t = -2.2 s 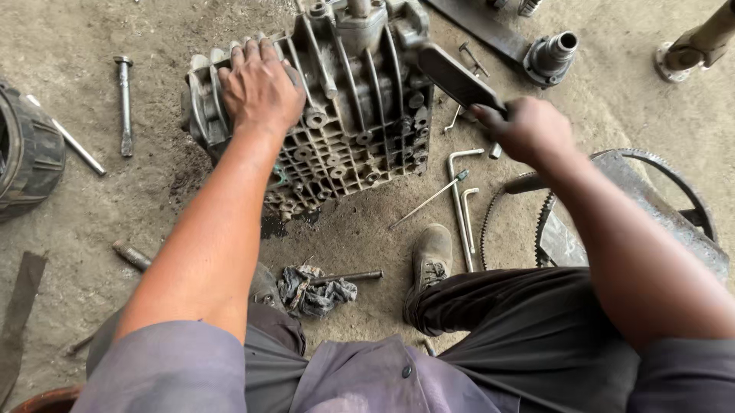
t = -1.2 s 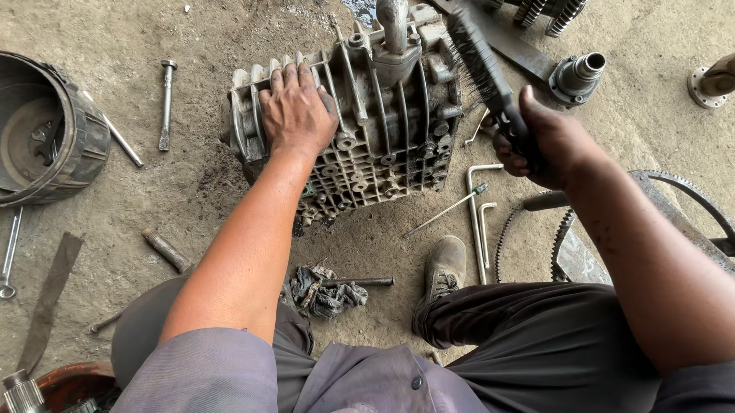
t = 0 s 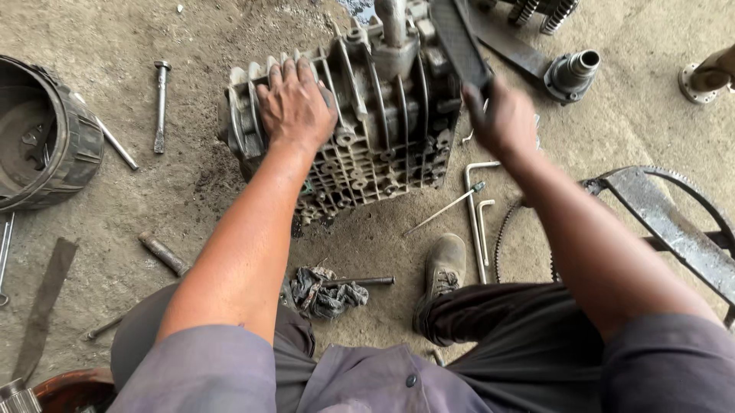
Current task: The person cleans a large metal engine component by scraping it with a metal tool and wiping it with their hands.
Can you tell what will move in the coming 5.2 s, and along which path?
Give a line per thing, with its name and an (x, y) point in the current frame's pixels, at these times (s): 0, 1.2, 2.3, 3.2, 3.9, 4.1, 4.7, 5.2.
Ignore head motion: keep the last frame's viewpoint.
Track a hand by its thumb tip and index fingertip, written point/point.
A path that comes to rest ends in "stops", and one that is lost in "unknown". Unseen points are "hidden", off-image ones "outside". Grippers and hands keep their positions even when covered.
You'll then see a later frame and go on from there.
black-handled wire brush: (465, 55) (450, 47) (452, 106) (436, 61) (437, 153) (435, 63) (441, 39) (435, 33)
left hand: (319, 85)/(296, 55) (319, 77)/(296, 52) (317, 75)/(298, 53) (317, 77)/(299, 55) (313, 70)/(296, 51) (317, 72)/(296, 46) (316, 68)/(299, 45) (317, 77)/(298, 51)
right hand: (468, 91)/(488, 97) (443, 76)/(472, 83) (450, 151)/(465, 117) (439, 105)/(451, 71) (436, 166)/(450, 134) (436, 95)/(451, 56) (437, 69)/(453, 31) (432, 61)/(442, 35)

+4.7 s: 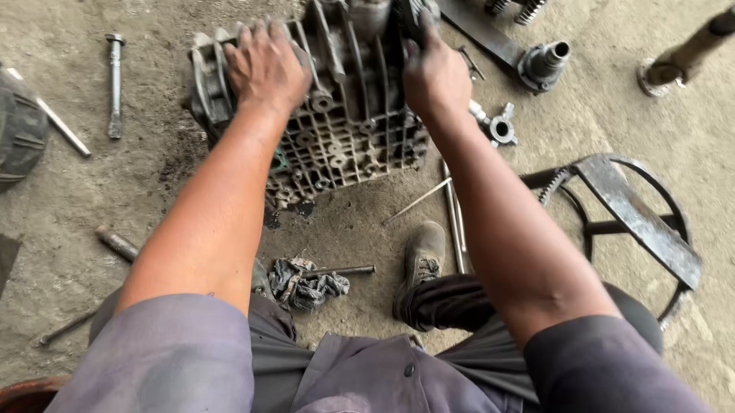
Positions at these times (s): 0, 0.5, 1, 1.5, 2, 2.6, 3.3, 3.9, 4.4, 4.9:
black-handled wire brush: (418, 17) (413, 11) (411, 5) (417, 19) (417, 22) (414, 25) (451, 91) (427, 70) (420, 51) (428, 100)
left hand: (288, 44)/(269, 19) (290, 54)/(268, 25) (286, 60)/(265, 25) (288, 58)/(268, 27) (290, 53)/(269, 22) (289, 53)/(269, 25) (291, 48)/(269, 25) (292, 54)/(269, 25) (285, 55)/(264, 25) (286, 49)/(264, 24)
right hand: (414, 49)/(431, 9) (409, 40)/(419, 13) (409, 29)/(415, 4) (414, 37)/(423, 20) (418, 50)/(427, 21) (414, 47)/(426, 13) (447, 146)/(477, 110) (438, 105)/(437, 121) (425, 83)/(432, 105) (433, 126)/(436, 142)

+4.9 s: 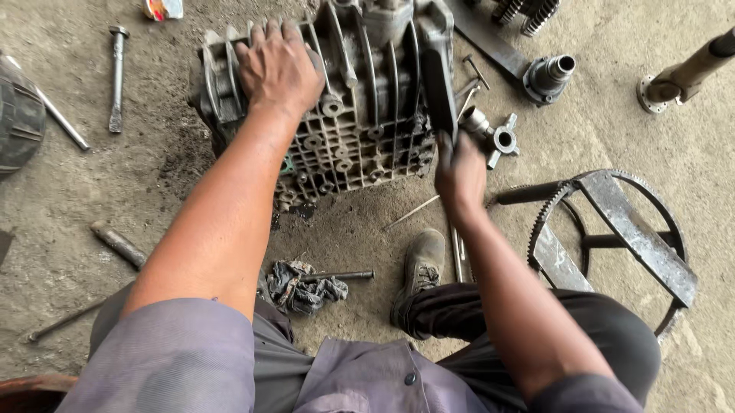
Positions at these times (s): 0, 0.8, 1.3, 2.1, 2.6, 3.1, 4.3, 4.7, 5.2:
black-handled wire brush: (442, 103) (465, 63) (471, 80) (476, 52) (465, 28) (506, 73) (483, 80) (475, 104) (485, 98)
right hand: (446, 130)/(447, 145) (477, 98)/(476, 115) (481, 100)/(484, 113) (493, 82)/(501, 100) (480, 56)/(490, 73) (518, 105)/(524, 124) (495, 109)/(509, 135) (485, 139)/(490, 165) (489, 138)/(491, 153)

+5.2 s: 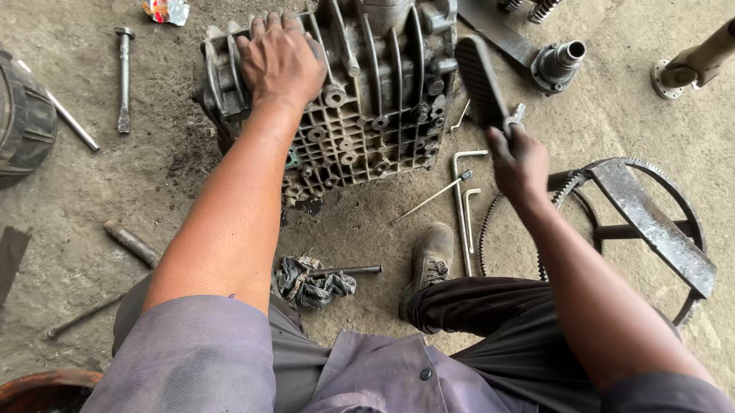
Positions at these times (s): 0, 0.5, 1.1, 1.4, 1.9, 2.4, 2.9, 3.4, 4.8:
black-handled wire brush: (486, 92) (436, 166) (392, 76) (397, 164) (410, 160) (419, 134) (421, 67) (409, 63) (414, 146)
left hand: (303, 39)/(284, 20) (302, 43)/(283, 24) (307, 53)/(285, 31) (302, 59)/(285, 32) (298, 29)/(281, 6) unknown
right hand: (491, 132)/(493, 147) (430, 182)/(431, 192) (392, 129)/(399, 140) (393, 175)/(394, 175) (411, 185)/(411, 206) (415, 182)/(428, 181) (402, 121)/(414, 125) (398, 125)/(410, 126) (411, 182)/(431, 162)

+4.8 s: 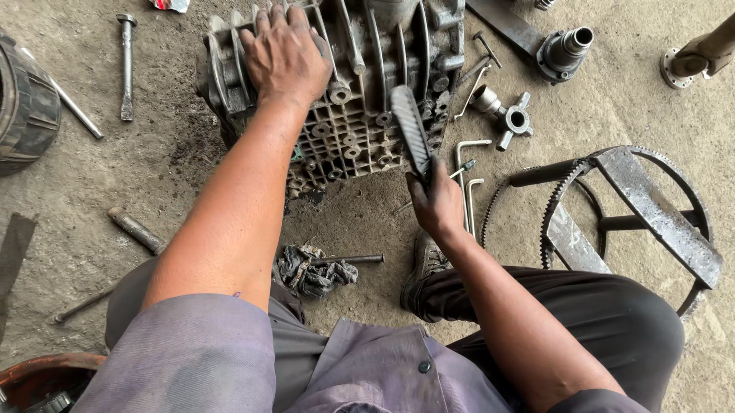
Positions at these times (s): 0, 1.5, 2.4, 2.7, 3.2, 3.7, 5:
black-handled wire brush: (413, 138) (402, 147) (403, 116) (400, 123) (400, 143) (403, 115) (391, 137)
left hand: (310, 34)/(290, 6) (314, 35)/(290, 3) (313, 37)/(290, 3) (308, 34)/outside (310, 38)/outside (309, 35)/(289, 6) (309, 27)/outside
right hand: (409, 175)/(430, 154) (403, 173)/(404, 184) (393, 157)/(399, 156) (396, 169)/(397, 158) (397, 173)/(397, 169) (392, 159)/(393, 159) (387, 173)/(393, 168)

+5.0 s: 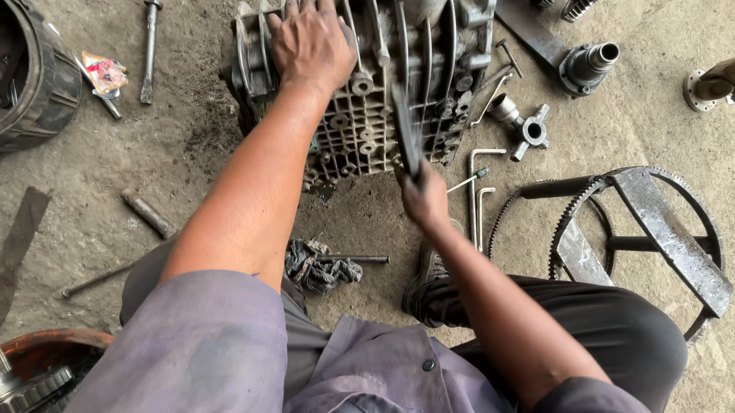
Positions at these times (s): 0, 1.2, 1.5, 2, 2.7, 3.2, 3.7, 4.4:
black-handled wire brush: (407, 135) (488, 52) (427, 22) (440, 45) (427, 126) (429, 109) (414, 129) (401, 82)
ribbed metal gearbox housing: (361, 83) (364, 86) (363, 87) (366, 96) (384, 129) (382, 145) (383, 138) (382, 130)
left hand: (333, 21)/outside (341, 45)/(326, 16) (343, 51)/(321, 17) (346, 69)/(326, 36) (375, 138)/(353, 97) (362, 183)/(349, 124) (355, 184)/(346, 131) (423, 113)/(410, 136)
right hand: (401, 171)/(406, 166) (506, 68)/(527, 79) (464, 33)/(484, 48) (467, 65)/(485, 70) (461, 167)/(468, 145) (461, 159)/(458, 140) (452, 176)/(449, 157) (440, 145)/(440, 124)

